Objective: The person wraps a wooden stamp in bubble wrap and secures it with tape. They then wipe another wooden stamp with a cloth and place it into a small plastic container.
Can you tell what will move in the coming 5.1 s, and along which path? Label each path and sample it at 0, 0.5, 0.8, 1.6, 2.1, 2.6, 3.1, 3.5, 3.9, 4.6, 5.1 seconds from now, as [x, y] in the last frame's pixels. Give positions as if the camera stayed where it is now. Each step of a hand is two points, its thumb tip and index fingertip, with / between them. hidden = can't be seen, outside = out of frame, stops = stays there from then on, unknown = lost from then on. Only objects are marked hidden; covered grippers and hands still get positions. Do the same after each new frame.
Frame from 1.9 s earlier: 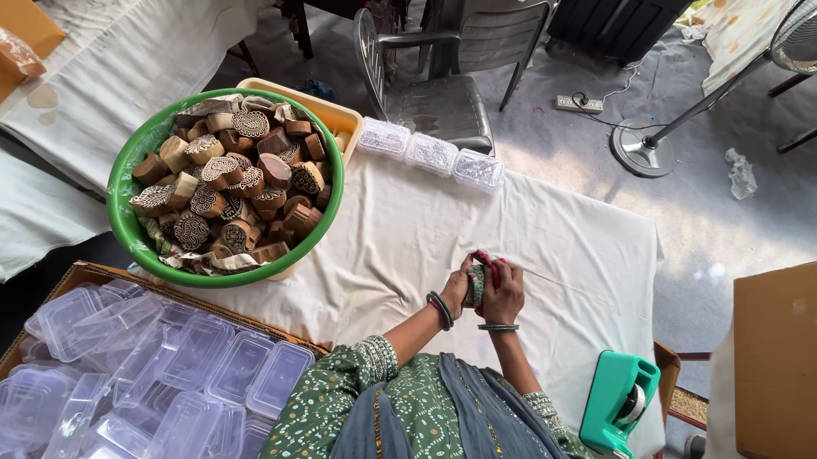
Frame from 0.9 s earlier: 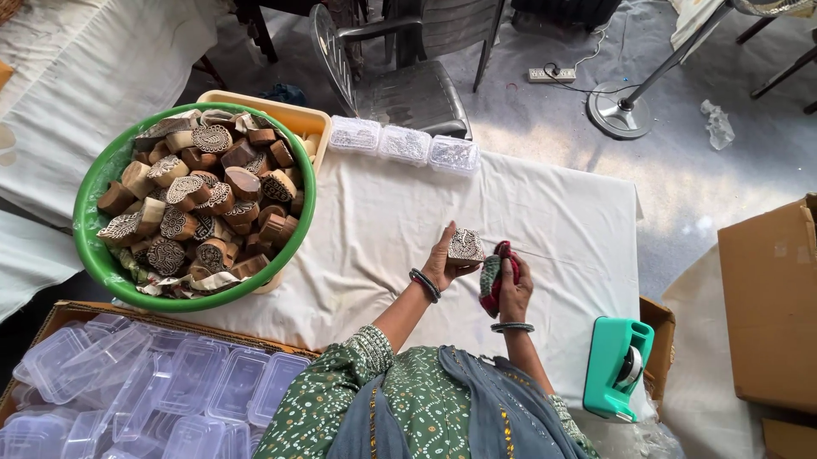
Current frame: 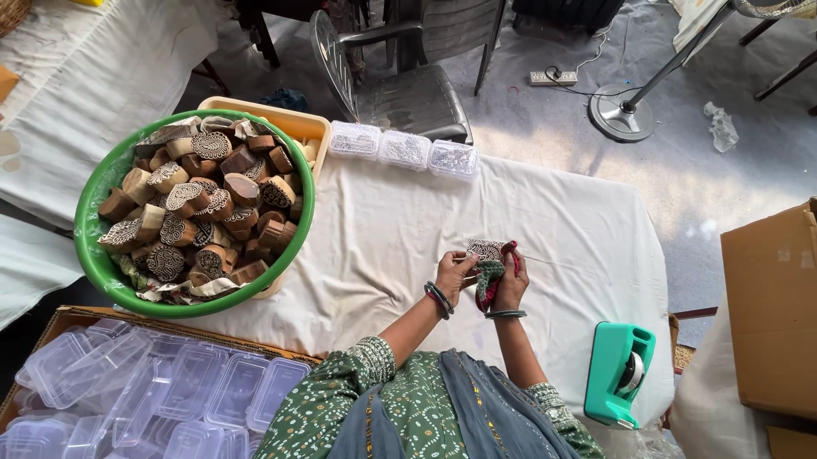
square carved wooden stamp: [483, 252] [482, 257] [486, 255] [478, 248] [462, 239] [473, 254] [467, 253] [469, 233] [463, 242] [471, 246] [476, 266]
red and green cloth: [493, 274] [499, 274] [503, 267] [526, 264] [458, 282] [487, 244] [478, 243] [488, 273] [472, 268] [473, 288] [491, 294]
left hand: [473, 251]/[465, 249] [473, 252]/[471, 247] [481, 251]/[475, 239] [470, 245]/[462, 237] [454, 239]/[459, 236] [485, 266]/[474, 230] [483, 265]/[468, 231] [469, 247]/[454, 225] [458, 245]/[453, 238] [462, 251]/[465, 240] [470, 249]/[468, 248]
right hand: [510, 254]/[507, 246] [495, 263]/[502, 256] [513, 254]/[513, 245] [526, 252]/[531, 252] [471, 283]/[470, 271] [485, 252]/[487, 238] [479, 255]/[479, 243] [500, 258]/[504, 249] [480, 268]/[486, 251] [482, 285]/[485, 269] [494, 264]/[494, 253]

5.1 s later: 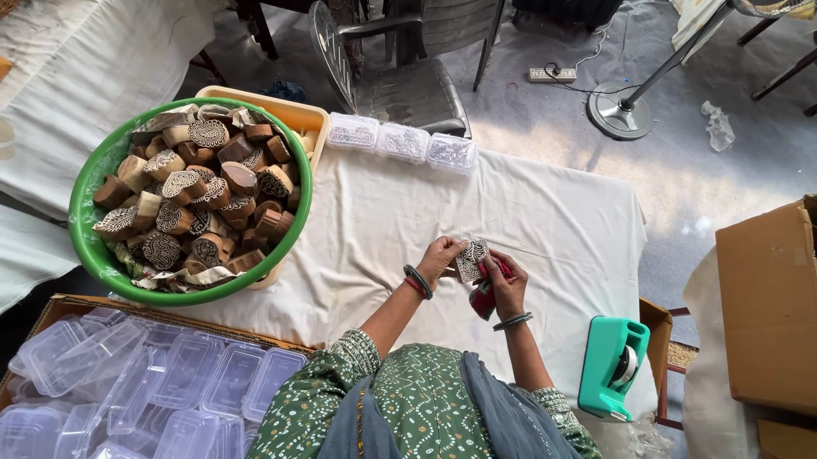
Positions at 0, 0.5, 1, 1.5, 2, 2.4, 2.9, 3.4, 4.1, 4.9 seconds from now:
square carved wooden stamp: [471, 260] [461, 240] [472, 257] [462, 241] [463, 252] [463, 260] [464, 271] [463, 257] stops
red and green cloth: [486, 288] [463, 290] [492, 278] [466, 294] [456, 247] [449, 250] [515, 253] [471, 287] [476, 268] [479, 267]
left hand: [465, 244]/[464, 243] [446, 236]/[457, 235] [461, 244]/[459, 245] [448, 239]/[455, 237] [453, 258]/[456, 244] [453, 257]/[454, 247] [452, 264]/[451, 254] [457, 264]/[447, 239] [450, 245]/[454, 241] [476, 250]/[466, 241]
right hand: [489, 258]/[489, 247] [473, 271]/[476, 256] [486, 252]/[489, 244] [473, 272]/[476, 261] [463, 262]/[458, 243] [458, 253]/[457, 239] [546, 241]/[551, 238] [471, 266]/[483, 248] [480, 255]/[489, 241] [489, 242]/[490, 229]

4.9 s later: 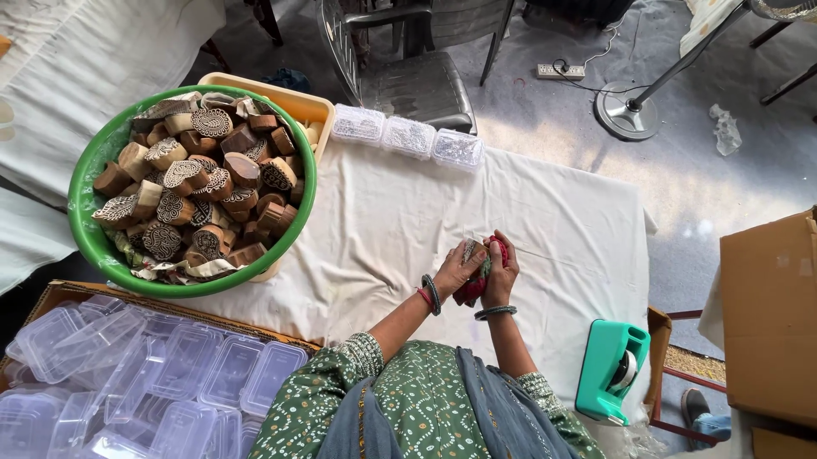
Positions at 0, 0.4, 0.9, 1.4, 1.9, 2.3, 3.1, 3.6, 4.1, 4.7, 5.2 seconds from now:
square carved wooden stamp: [470, 254] [453, 241] [454, 248] [448, 247] [466, 260] [467, 255] [453, 247] [470, 253] [475, 262] [467, 242] [467, 252]
red and green cloth: [483, 268] [448, 286] [485, 269] [465, 282] [478, 280] [498, 256] [460, 262] [491, 265] [504, 259] [479, 285] [496, 276]
left hand: [481, 251]/[471, 241] [449, 234]/[467, 248] [453, 234]/[453, 224] [445, 230]/[451, 233] [460, 241]/[470, 248] [452, 238]/[467, 241] [450, 240]/[459, 242] [453, 246]/[458, 242] [460, 253]/[468, 249] [457, 251]/[446, 231] [454, 251]/[449, 245]
right hand: [495, 244]/[495, 230] [460, 256]/[464, 251] [499, 242]/[502, 239] [469, 264]/[476, 253] [481, 251]/[488, 241] [500, 238]/[517, 221] [458, 271]/[463, 239] [492, 255]/[508, 237] [495, 241]/[497, 229] [475, 267]/[492, 252] [506, 253]/[513, 245]

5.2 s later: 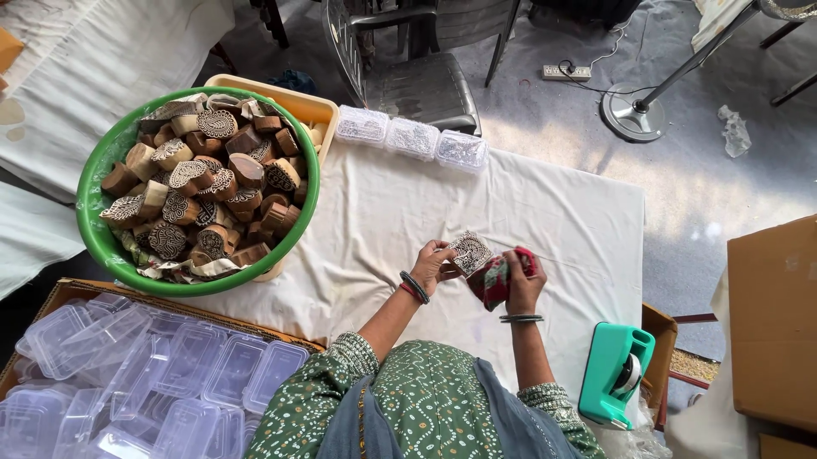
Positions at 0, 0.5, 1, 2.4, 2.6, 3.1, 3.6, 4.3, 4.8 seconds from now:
red and green cloth: [498, 277] [475, 296] [470, 306] [473, 333] [473, 333] [494, 303] [488, 295] [482, 300] [479, 305]
small clear plastic container: [102, 337] [102, 337] [102, 337] [102, 337] [102, 337] [102, 337] [102, 337] [92, 323] [38, 353]
left hand: [456, 251]/[451, 245] [453, 248]/[450, 230] [450, 255]/[444, 235] [406, 297]/[405, 290] [396, 297]/[396, 290] [292, 283]/[293, 280] [133, 324]/[114, 319] [117, 329]/[104, 321] [65, 366]/[33, 372]
right hand: [508, 254]/[515, 245] [481, 281]/[487, 263] [467, 294]/[472, 277] [478, 271]/[492, 239] [463, 317]/[469, 288] [497, 300]/[500, 289] [498, 295]/[504, 288] [496, 300]/[502, 290] [495, 301]/[502, 290]

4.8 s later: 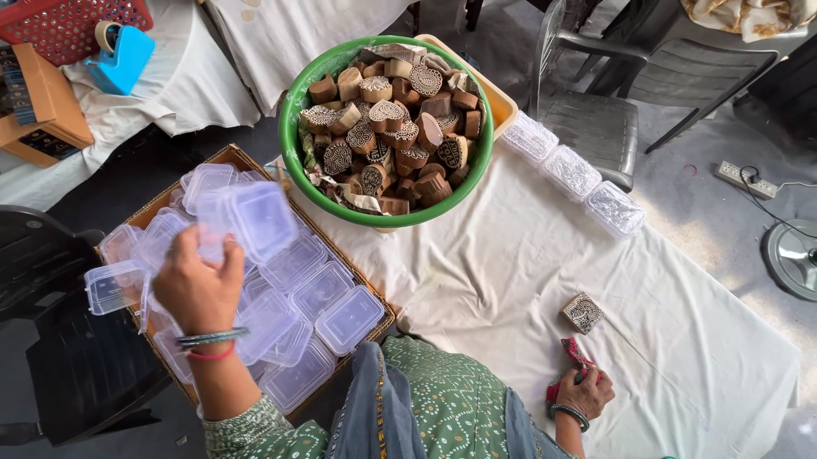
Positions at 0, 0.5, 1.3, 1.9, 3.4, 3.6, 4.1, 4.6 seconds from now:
red and green cloth: [571, 370] [594, 388] [594, 388] [602, 371] [584, 317] [604, 313] [637, 315] [652, 328]
small clear plastic container: [251, 222] [526, 287] [561, 310] [559, 307] [562, 297] [547, 302] [578, 298] [586, 302]
left hand: [239, 236]/[216, 227] [496, 267]/[496, 278] [536, 294]/[530, 285] [541, 307]/[537, 293] [539, 310]/[542, 294] [539, 309]/[541, 290] [560, 305]/[567, 282] [567, 312]/[575, 289]
right hand: [574, 371]/[587, 364] [563, 355]/[594, 341] [564, 325]/[556, 319] [548, 378]/[573, 357] [552, 321]/[554, 303] [571, 316]/[574, 299] [619, 313]/[618, 299] [636, 328]/[638, 312]

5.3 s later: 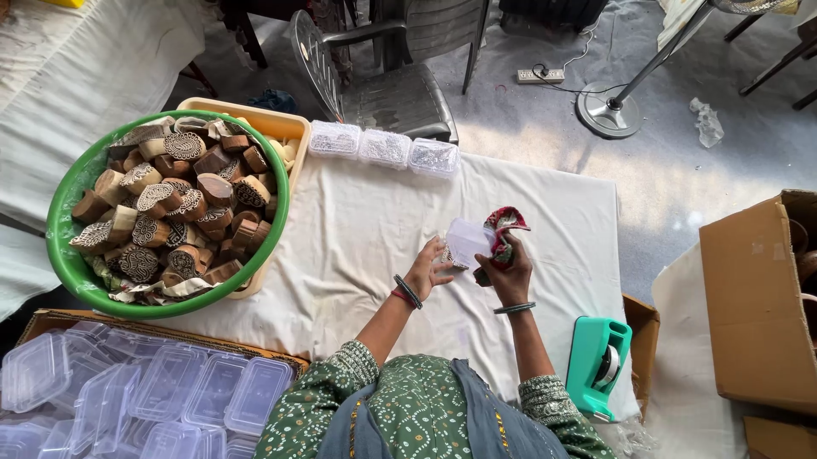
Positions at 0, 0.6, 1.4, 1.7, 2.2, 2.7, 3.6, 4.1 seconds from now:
red and green cloth: [500, 237] [483, 248] [469, 243] [499, 283] [478, 255] [449, 243] [475, 251] [498, 262]
small clear plastic container: [467, 242] [456, 256] [446, 266] [438, 251] [445, 255] [453, 252] [446, 257] [446, 250]
left hand: [442, 243]/[441, 235] [459, 267]/[451, 245] [446, 273]/[441, 259] [425, 256]/[421, 250] [439, 259]/[435, 249] [448, 268]/[441, 247] [438, 259]/[429, 253] [421, 256]/[418, 242]
right hand: [478, 255]/[497, 233] [470, 262]/[481, 246] [472, 246]/[476, 243] [498, 268]/[496, 267] [475, 264]/[480, 256] [457, 264]/[456, 247] [468, 269]/[476, 253] [497, 264]/[501, 251]

